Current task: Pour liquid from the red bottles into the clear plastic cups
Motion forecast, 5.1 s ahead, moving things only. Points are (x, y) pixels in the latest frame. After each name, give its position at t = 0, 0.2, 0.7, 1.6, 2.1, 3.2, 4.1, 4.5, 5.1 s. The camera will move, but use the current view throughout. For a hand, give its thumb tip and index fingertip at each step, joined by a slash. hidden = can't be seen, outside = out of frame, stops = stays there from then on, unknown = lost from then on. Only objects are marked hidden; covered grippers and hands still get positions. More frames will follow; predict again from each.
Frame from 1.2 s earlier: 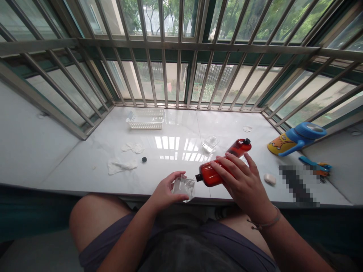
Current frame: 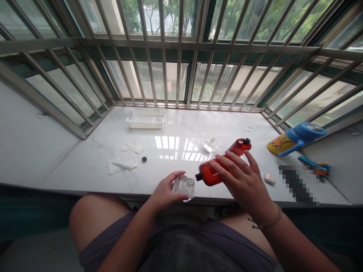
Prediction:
red plastic bottle: (214, 172) (214, 172) (214, 172) (213, 170) (210, 168) (207, 167) (207, 166) (207, 167) (205, 170)
right hand: (225, 172)/(210, 162) (225, 171)/(210, 163) (226, 171)/(210, 163) (225, 168)/(207, 162) (221, 167)/(203, 163) (215, 167)/(198, 165) stops

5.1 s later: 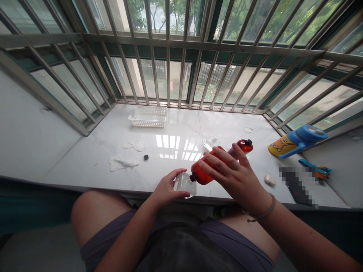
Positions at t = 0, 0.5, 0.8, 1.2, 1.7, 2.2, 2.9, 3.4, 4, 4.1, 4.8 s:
red plastic bottle: (208, 168) (212, 172) (211, 173) (206, 173) (204, 173) (208, 174) (207, 172) (209, 172) (209, 172) (210, 173) (212, 175)
clear square plastic cup: (185, 184) (185, 182) (182, 174) (177, 171) stops
small black bottle cap: (146, 157) (146, 157) (146, 157) (146, 157) (147, 157) (166, 158) (218, 168) (216, 168) (212, 167) (215, 170) (218, 172)
left hand: (190, 196)/(187, 171) (189, 194)/(184, 171) (186, 185)/(179, 167) (179, 180)/(174, 163) (150, 159)/(149, 152) (167, 160)/(163, 157) (212, 186)/(206, 159) (212, 180)/(210, 162) (213, 181)/(211, 163) (214, 183)/(212, 164) (217, 184)/(214, 166)
right hand: (218, 168)/(200, 164) (208, 178)/(215, 161) (204, 181)/(214, 167) (200, 180)/(207, 166) (197, 182)/(209, 163) (217, 187)/(221, 175) (215, 170)/(212, 164) (221, 172)/(223, 164) (225, 171)/(225, 164) (224, 171)/(224, 165) (225, 183)/(219, 172)

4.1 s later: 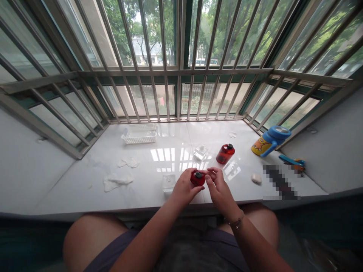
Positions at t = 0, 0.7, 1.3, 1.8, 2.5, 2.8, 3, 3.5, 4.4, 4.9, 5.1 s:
red plastic bottle: (197, 179) (199, 181) (199, 181) (198, 180) (199, 180) (201, 180) (209, 176) stops
small black bottle cap: (199, 175) (200, 177) (201, 178) (200, 176) (201, 176) (205, 173) (213, 169) stops
small white cap: hidden hidden hidden hidden hidden hidden hidden (123, 178) (168, 177) (174, 182) (178, 182)
left hand: (203, 189)/(199, 171) (205, 189)/(200, 173) (205, 189)/(200, 173) (203, 188)/(200, 173) (204, 187)/(200, 173) (189, 183)/(182, 165) (128, 178)/(134, 171) (125, 179)/(126, 175) (170, 182)/(170, 175) (178, 190)/(175, 176) (181, 192)/(178, 178)
right hand: (207, 175)/(208, 170) (209, 187)/(203, 177) (205, 187)/(201, 184) (203, 185)/(200, 174) (201, 178)/(199, 173) (206, 175)/(205, 170) (214, 171)/(214, 164) (219, 176)/(221, 166) (195, 193)/(193, 183) (178, 187)/(176, 175) (180, 186)/(180, 176)

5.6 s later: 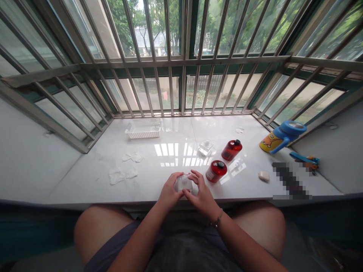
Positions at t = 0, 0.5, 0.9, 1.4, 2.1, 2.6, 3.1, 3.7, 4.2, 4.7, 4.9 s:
red plastic bottle: (216, 171) (216, 171) (216, 171) (216, 171) (219, 170) (240, 162) (240, 149) (235, 141) (209, 142) (238, 151) (241, 151)
red plastic bottle: (231, 150) (231, 150) (231, 150) (231, 150) (231, 150) (231, 150) (228, 145) (222, 143) (182, 141) stops
clear square plastic cup: (184, 184) (184, 184) (184, 184) (184, 183) (194, 174) (208, 170) stops
clear square plastic cup: (205, 149) (205, 149) (205, 149) (205, 149) (205, 149) (205, 149) (207, 146) (171, 150) (152, 154) (151, 156) (152, 158)
small black bottle cap: (238, 142) (238, 142) (238, 142) (238, 142) (238, 142) (238, 142) (233, 137) (226, 135) (183, 133) stops
small white cap: (185, 181) (186, 181) (185, 181) (185, 180) (194, 171) (209, 167) stops
small white cap: (206, 144) (206, 144) (206, 144) (206, 144) (206, 144) (206, 144) (207, 143) (171, 147) (152, 151) (151, 153) (152, 155)
left hand: (185, 189)/(185, 175) (185, 190)/(184, 175) (184, 190)/(184, 174) (186, 189)/(185, 175) (197, 181)/(194, 166) (204, 161)/(198, 152) (213, 151)/(205, 137) (174, 153)/(169, 144) (156, 157)/(149, 149) (156, 158)/(149, 150) (157, 160)/(150, 152)
right hand: (186, 190)/(192, 172) (189, 189)/(193, 178) (189, 188)/(193, 178) (186, 182)/(189, 177) (215, 168)/(216, 160) (239, 159)/(242, 154) (239, 147)/(240, 142) (232, 138)/(234, 134) (206, 140)/(206, 136) (236, 148)/(239, 140) (215, 166)/(217, 153)

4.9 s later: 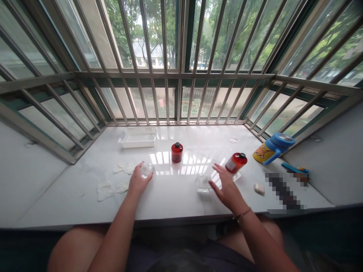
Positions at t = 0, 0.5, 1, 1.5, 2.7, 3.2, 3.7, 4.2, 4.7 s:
clear square plastic cup: (204, 184) (208, 163) stops
clear square plastic cup: (146, 171) (150, 184) (180, 193) (176, 193) stops
small white cap: (205, 181) (210, 160) stops
small white cap: (145, 168) (149, 181) (181, 187) (178, 188) (177, 187) (174, 180) (174, 180) (175, 182) (166, 179)
left hand: (151, 173)/(143, 163) (154, 188)/(149, 175) (181, 201)/(182, 181) (180, 203)/(181, 182) (174, 197)/(179, 183) (174, 184)/(174, 178) (174, 184)/(175, 178) (174, 185)/(175, 180) (167, 182)/(167, 176)
right hand: (210, 180)/(213, 166) (203, 164)/(209, 158) (182, 195)/(183, 185) (185, 188)/(186, 179) (175, 200)/(181, 181) stops

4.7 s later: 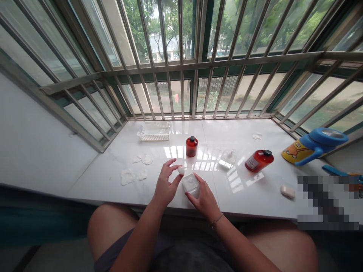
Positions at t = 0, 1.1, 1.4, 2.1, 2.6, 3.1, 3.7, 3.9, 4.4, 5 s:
red plastic bottle: (192, 147) (192, 147) (192, 147) (182, 151) (168, 169) (172, 170) (174, 170) (176, 171) stops
small black bottle cap: (192, 139) (192, 139) (192, 139) (179, 144) (165, 163) (169, 163) (171, 163) (170, 159) (154, 166) (152, 167)
left hand: (181, 173)/(182, 168) (143, 170)/(142, 165) (175, 153)/(176, 150) (181, 145)/(183, 143) (167, 164)/(168, 159) (173, 165)/(169, 162) (175, 164)/(172, 159) (174, 163)/(172, 158) (156, 167)/(154, 160) (183, 174)/(174, 161)

